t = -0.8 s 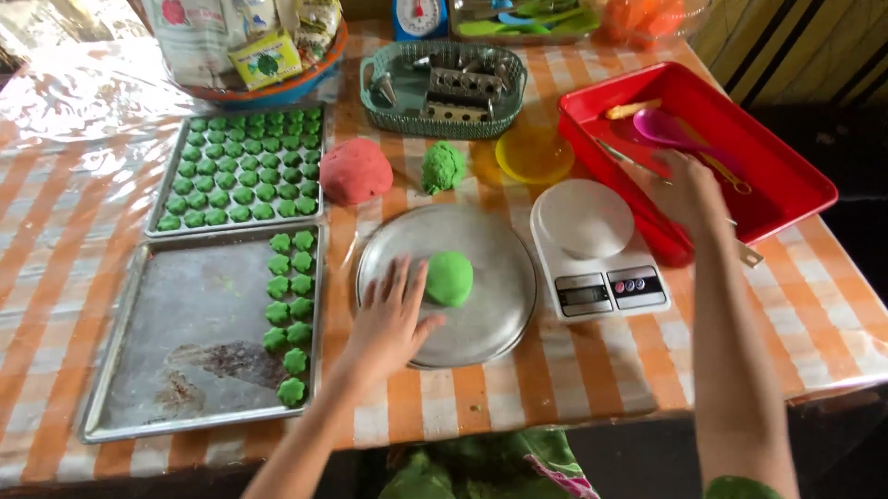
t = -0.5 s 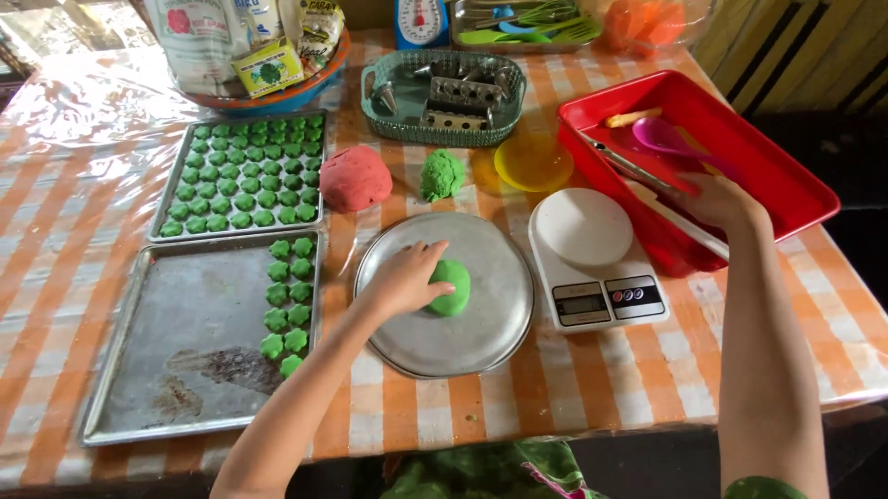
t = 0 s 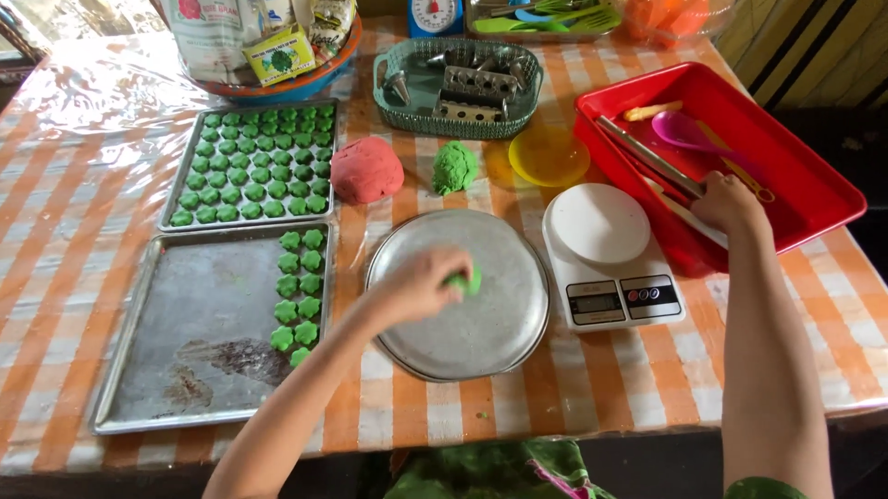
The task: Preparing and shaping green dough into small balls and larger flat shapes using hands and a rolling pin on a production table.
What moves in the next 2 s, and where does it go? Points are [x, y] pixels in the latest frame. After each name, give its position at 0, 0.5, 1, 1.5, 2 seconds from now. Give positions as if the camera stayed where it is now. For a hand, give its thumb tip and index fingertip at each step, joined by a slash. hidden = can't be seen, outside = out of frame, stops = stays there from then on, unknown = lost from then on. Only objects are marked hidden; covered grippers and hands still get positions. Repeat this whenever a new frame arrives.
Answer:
steel rolling pin: [662, 165] [708, 90] [674, 82] [468, 249] [453, 285]
left hand: [458, 292]/[465, 286] [459, 279]/[449, 240] [471, 298]/[472, 290] [448, 314]/[453, 285] [445, 354]/[435, 255]
right hand: [700, 206]/[702, 195] [741, 147]/[750, 132] [689, 136]/[707, 125] [523, 273]/[515, 246] [488, 316]/[492, 268]

